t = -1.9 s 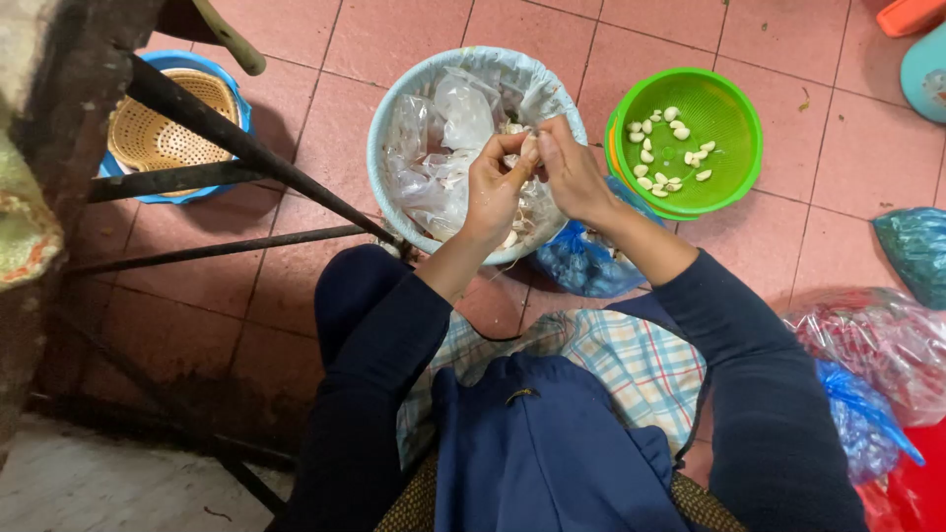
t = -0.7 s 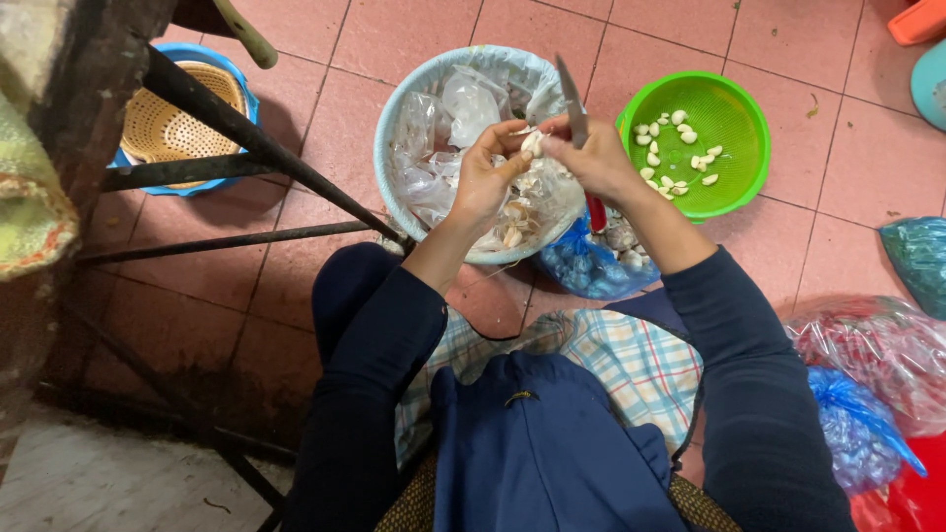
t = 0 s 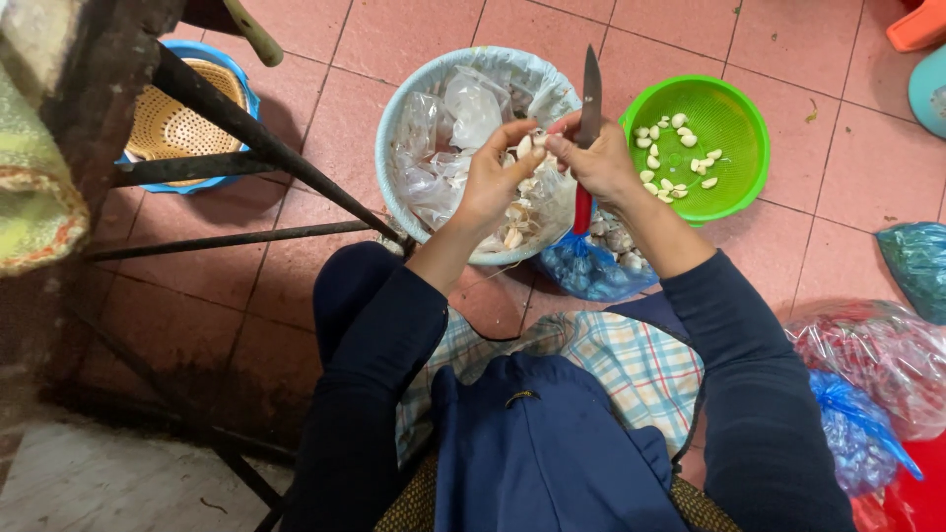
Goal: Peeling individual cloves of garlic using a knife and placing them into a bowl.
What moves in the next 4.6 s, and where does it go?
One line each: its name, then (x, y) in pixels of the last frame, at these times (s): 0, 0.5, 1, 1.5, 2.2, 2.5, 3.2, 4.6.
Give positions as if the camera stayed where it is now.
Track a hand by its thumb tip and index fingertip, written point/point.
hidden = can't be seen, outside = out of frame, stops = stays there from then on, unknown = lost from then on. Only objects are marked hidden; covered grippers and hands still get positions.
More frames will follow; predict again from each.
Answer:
red-handled knife: (588, 133) (575, 133) hidden hidden (589, 126) (574, 133) (552, 146) (569, 137)
left hand: (542, 153)/(536, 127) (536, 151)/(535, 141) (537, 148)/(533, 138) (539, 152)/(531, 141) (525, 138)/(519, 132) (535, 144)/(535, 137) (534, 150)/(532, 140) (522, 140)/(524, 133)
right hand: (546, 138)/(551, 135) (549, 134)/(548, 142) (550, 149)/(554, 143) (540, 150)/(550, 141) (567, 129)/(568, 127) (552, 133)/(556, 132) (548, 152)/(549, 137) (536, 148)/(536, 139)

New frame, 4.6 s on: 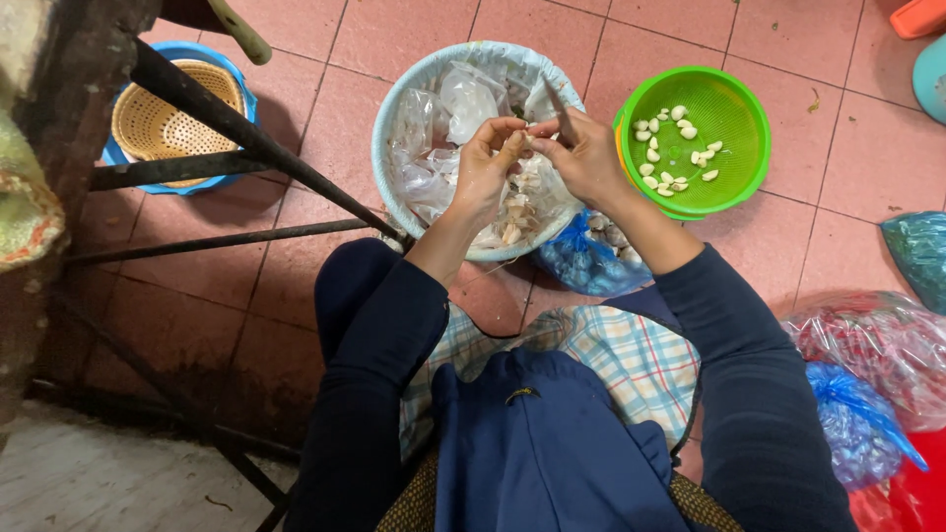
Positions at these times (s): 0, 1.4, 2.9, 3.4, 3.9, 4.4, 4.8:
red-handled knife: (568, 130) (627, 156) (536, 152) (546, 145) (560, 132) (550, 139) (547, 139)
plump garlic clove: (525, 136) (624, 133) hidden hidden hidden hidden hidden
white garlic clove: hidden (585, 161) (524, 156) (533, 146) (529, 139) (529, 142) (517, 136)
left hand: (521, 134)/(523, 127) (591, 165)/(594, 145) (529, 159)/(520, 155) (528, 149)/(530, 139) (527, 144)/(536, 129) (524, 147)/(528, 135) (514, 141)/(515, 131)
right hand: (534, 142)/(534, 132) (624, 141)/(629, 125) (536, 165)/(539, 144) (543, 158)/(546, 141) (558, 143)/(565, 125) (547, 150)/(548, 130) (544, 146)/(549, 122)

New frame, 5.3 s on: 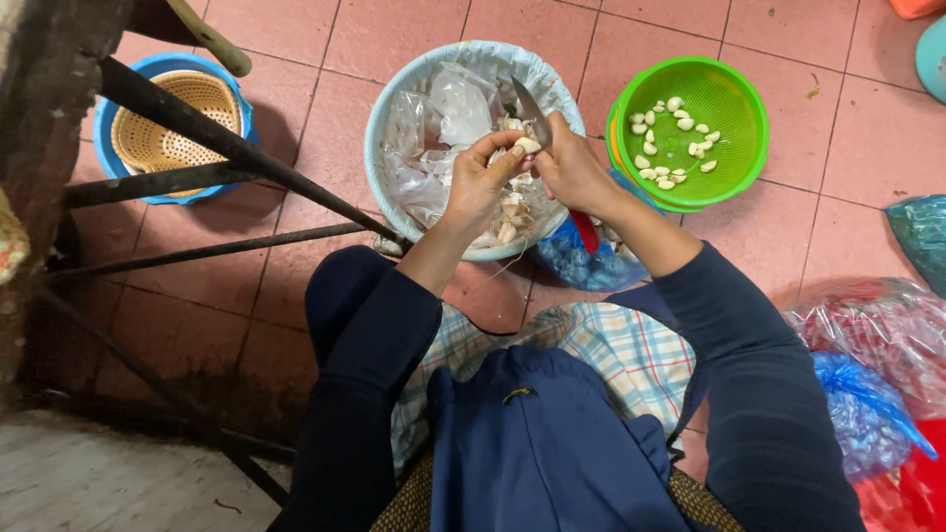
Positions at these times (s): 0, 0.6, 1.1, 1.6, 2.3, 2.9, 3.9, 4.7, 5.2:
red-handled knife: (544, 139) (559, 127) (528, 137) (523, 137) (532, 130) (552, 136) (541, 131) (527, 144) (537, 148)
white garlic clove: (528, 145) (518, 144) (500, 130) (497, 130) (495, 125) (498, 130) hidden hidden hidden
left hand: (519, 152)/(523, 136) (521, 152)/(520, 135) (501, 137)/(495, 121) (499, 135)/(493, 123) (497, 135)/(493, 113) (489, 131)/(494, 107) (510, 138)/(502, 128) (520, 150)/(508, 150) (519, 150)/(517, 144)
right hand: (536, 151)/(539, 138) (548, 135)/(560, 123) (532, 140)/(514, 115) (527, 144)/(509, 121) (536, 135)/(525, 102) (536, 147)/(540, 121) (527, 144)/(537, 115) (524, 157)/(525, 130) (530, 157)/(525, 140)

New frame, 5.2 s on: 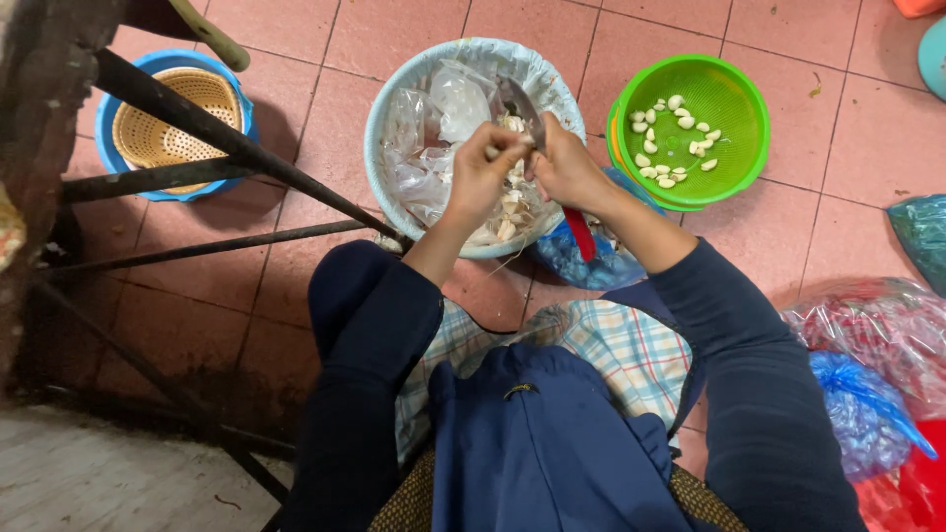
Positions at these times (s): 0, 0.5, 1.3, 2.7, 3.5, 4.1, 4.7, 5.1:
red-handled knife: (541, 146) (557, 135) (532, 143) (540, 136) (567, 111) (554, 130) (564, 139) (714, 207)
small garlic clove: (526, 142) (514, 140) (525, 145) (523, 129) (516, 134) (514, 138) (536, 148) (691, 167)
left hand: (523, 148)/(521, 142) (506, 132)/(520, 122) (526, 147)/(522, 141) (513, 134)/(521, 122) (522, 142)/(521, 122) (516, 144)/(504, 113) (494, 106)/(536, 97) (664, 168)/(644, 144)
right hand: (534, 156)/(529, 138) (535, 142)/(543, 129) (533, 151)/(538, 129) (537, 146)/(540, 115) (561, 126)/(571, 104) (527, 135)/(525, 123) (536, 154)/(544, 124) (686, 169)/(702, 160)

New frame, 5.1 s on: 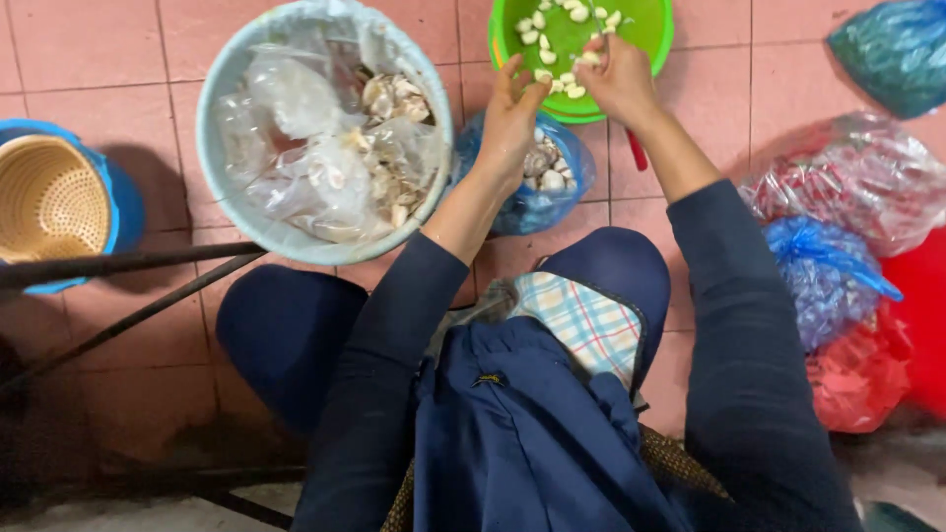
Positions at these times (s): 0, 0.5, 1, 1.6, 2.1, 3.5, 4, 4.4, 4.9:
red-handled knife: (618, 100) hidden hidden (578, 91) (552, 86) (379, 108) (390, 113) (395, 113) (369, 103)
small garlic clove: (590, 58) (601, 35) (615, 40) stops
unpeeled garlic cluster: hidden hidden hidden (531, 109) (502, 94) hidden hidden (354, 133) (329, 128)
pale garlic clove: hidden hidden hidden hidden hidden (368, 130) (383, 127) (378, 122) (350, 116)
left hand: (545, 80)/(521, 56) (520, 143)/(523, 139) (521, 132)/(521, 128) (521, 112)/(527, 95) (503, 85)/(504, 85) (375, 131)/(358, 128) (389, 131)/(379, 129) (388, 125)/(372, 107) (359, 126)/(343, 101)
right hand: (577, 67)/(591, 50) (602, 33)/(610, 14) (582, 94)/(586, 77) (558, 97)/(539, 89) (524, 85)/(535, 78) (397, 126)/(375, 94) (401, 131)/(390, 106) (406, 115)/(395, 94) (369, 119)/(337, 76)

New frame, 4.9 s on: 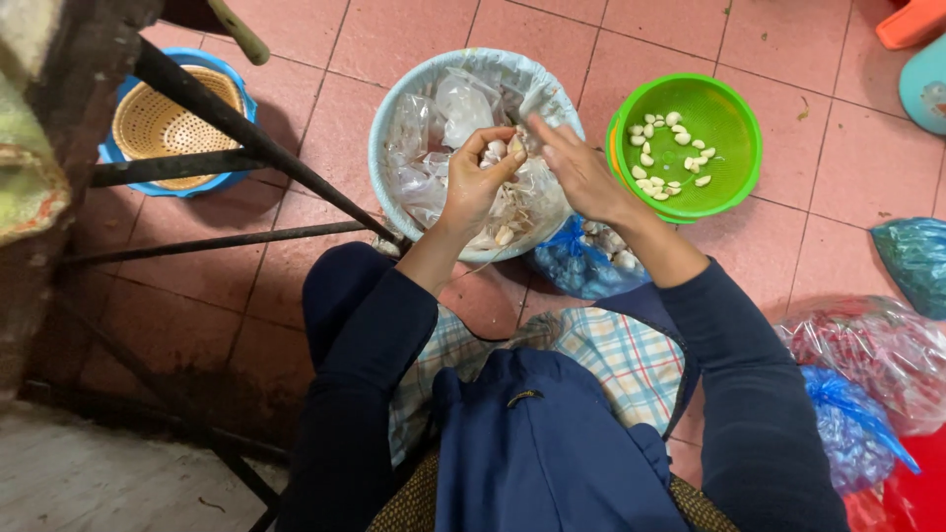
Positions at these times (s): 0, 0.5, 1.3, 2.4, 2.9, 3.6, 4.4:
red-handled knife: (550, 140) (537, 146) (532, 153) (547, 152) (573, 153) (578, 151) (585, 148)
unpeeled garlic cluster: (495, 149) (494, 147) (492, 148) (495, 149) (496, 151) (561, 173) (554, 163)
pale garlic clove: (516, 146) (515, 144) (511, 139) (519, 139) (517, 139) (594, 147) hidden
left hand: (521, 156)/(515, 134) (519, 151)/(515, 133) (509, 145)/(508, 135) (517, 145)/(512, 127) (518, 151)/(518, 126) (567, 182)/(573, 158) (558, 176)/(556, 156)
right hand: (545, 151)/(534, 112) (542, 145)/(528, 125) (535, 154)/(525, 131) (551, 144)/(531, 135) (564, 131)/(553, 111) (593, 156)/(601, 138) (565, 172)/(564, 155)

